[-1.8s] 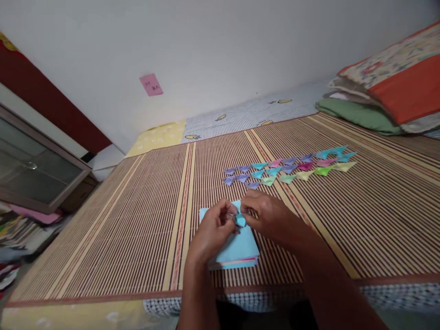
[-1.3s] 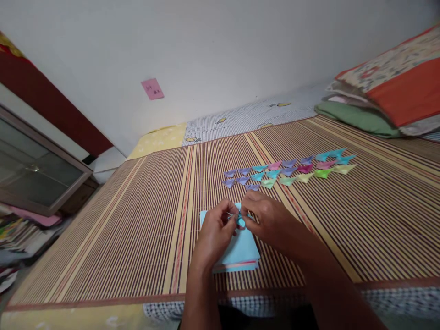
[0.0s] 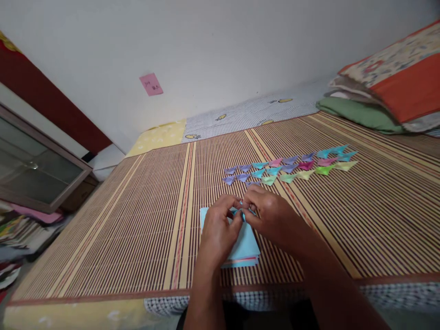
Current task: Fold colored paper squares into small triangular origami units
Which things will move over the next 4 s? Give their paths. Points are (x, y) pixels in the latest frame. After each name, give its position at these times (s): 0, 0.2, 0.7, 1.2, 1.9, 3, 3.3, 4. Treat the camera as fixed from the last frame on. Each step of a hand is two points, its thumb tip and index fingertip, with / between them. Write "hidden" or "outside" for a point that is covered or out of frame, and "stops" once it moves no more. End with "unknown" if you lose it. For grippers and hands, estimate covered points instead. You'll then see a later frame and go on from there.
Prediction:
left hand: (240, 213)/(247, 214) (236, 208)/(240, 209) (237, 209)/(242, 211) (235, 207)/(239, 209) (236, 207)/(242, 209) (234, 202)/(237, 207) (234, 200)/(236, 206) (239, 201)/(238, 210)
right hand: (247, 207)/(248, 212) (247, 203)/(248, 204) (253, 202)/(252, 205) (249, 204)/(249, 207) (247, 204)/(241, 203) (245, 203)/(244, 209) stops

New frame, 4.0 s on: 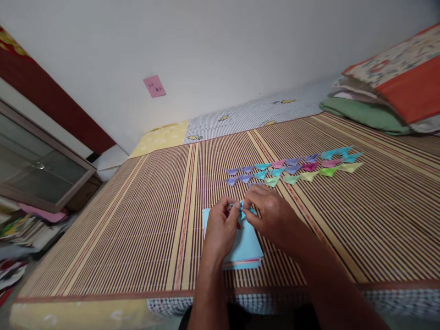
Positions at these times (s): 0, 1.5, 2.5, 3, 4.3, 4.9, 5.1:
small light blue origami unit: (243, 211) (246, 214) (248, 214) (243, 213) hidden (239, 189) (239, 189)
left hand: (242, 202)/(241, 211) (242, 202)/(242, 212) (243, 201)/(240, 209) (241, 204)/(240, 211) (224, 199)/(226, 204) (223, 199)/(224, 204) (205, 195)/(208, 200)

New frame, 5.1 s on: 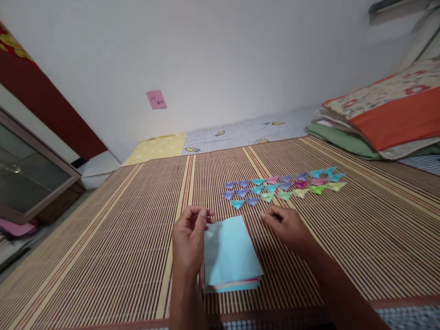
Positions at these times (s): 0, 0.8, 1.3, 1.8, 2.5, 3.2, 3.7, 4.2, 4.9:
light blue paper square: (230, 249) (228, 249) (227, 247) (246, 248) (227, 212) (239, 229) (251, 236) (255, 212) (247, 215)
left hand: (206, 209)/(208, 213) (222, 282)/(227, 257) (221, 271)/(225, 253) (204, 247)/(201, 230) (218, 211)/(217, 206) (210, 221)/(210, 226) (242, 230)/(229, 242) (224, 209)/(224, 214) (238, 215)/(236, 221)
right hand: (262, 212)/(271, 225) (253, 237)/(239, 227) (245, 239)/(238, 229) (261, 232)/(255, 218) (245, 204)/(241, 195) (253, 214)/(249, 219) (260, 203)/(247, 199) (265, 196)/(265, 202) (247, 211)/(245, 214)

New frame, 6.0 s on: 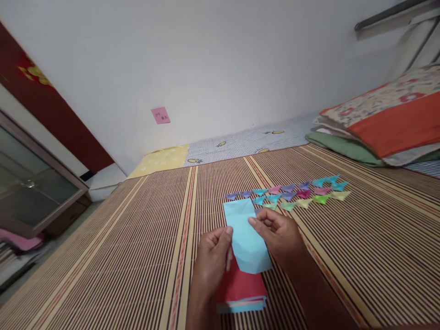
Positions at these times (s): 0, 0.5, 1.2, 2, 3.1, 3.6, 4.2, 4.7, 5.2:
light blue paper square: (245, 236) (239, 216) (240, 214) (243, 226) (241, 217) (238, 219) (252, 230) (253, 225) (242, 223)
left hand: (234, 224)/(231, 255) (233, 224)/(234, 234) (234, 226)/(233, 227) (236, 228)/(234, 235) (231, 220)/(228, 212) (242, 227)/(239, 223) (241, 223)/(244, 237) (249, 228)/(254, 241) (235, 221)/(232, 224)
right hand: (249, 218)/(256, 229) (251, 218)/(257, 230) (249, 219)/(259, 230) (253, 217)/(257, 223) (251, 217)/(254, 222) (247, 219)/(248, 208) (251, 216)/(257, 227) (258, 211)/(258, 219) (253, 221)/(244, 205)

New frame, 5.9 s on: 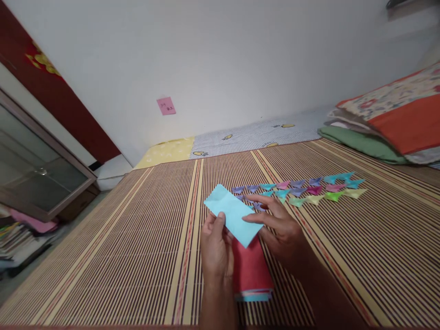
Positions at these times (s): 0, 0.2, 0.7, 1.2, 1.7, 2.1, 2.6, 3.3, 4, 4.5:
light blue paper square: (234, 214) (237, 213) (239, 214) (250, 230) (264, 244) (272, 243) (265, 248) (235, 215) (244, 215) (245, 212)
left hand: (228, 210)/(223, 206) (231, 209)/(227, 206) (239, 212)/(235, 210) (249, 218)/(251, 219) (247, 221)/(260, 230) (255, 223)/(260, 238) (259, 226)/(257, 237) (231, 211)/(227, 220) (242, 216)/(238, 216) (245, 217)/(239, 217)
right hand: (258, 221)/(243, 222) (264, 216)/(248, 216) (263, 217)/(249, 216) (263, 213)/(261, 192) (266, 215)/(261, 214) (267, 216)/(264, 216) (254, 221)/(254, 213) (253, 221)/(253, 222) (255, 222)/(253, 220) (264, 206)/(250, 203)

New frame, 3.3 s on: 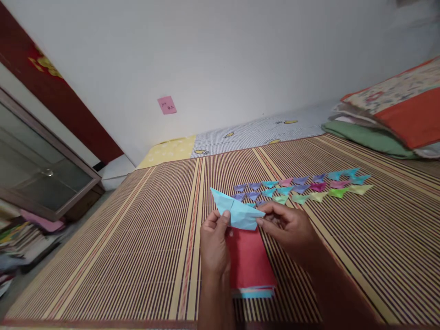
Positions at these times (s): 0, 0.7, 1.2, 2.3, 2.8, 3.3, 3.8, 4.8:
light blue paper square: (237, 213) (246, 213) (246, 210) (272, 239) (256, 230) (255, 229) (255, 228) (252, 215)
left hand: (233, 209)/(229, 218) (244, 214)/(240, 214) (247, 214)/(241, 215) (272, 229)/(274, 239) (250, 220)/(253, 222) (247, 221)/(251, 218) (249, 220)/(250, 220) (249, 215)/(247, 211)
right hand: (255, 219)/(255, 220) (257, 219)/(255, 218) (266, 204)/(252, 201) (262, 213)/(264, 218) (258, 223)/(255, 222) (255, 228)/(253, 225) (256, 223)/(252, 223) (256, 222)/(253, 223)

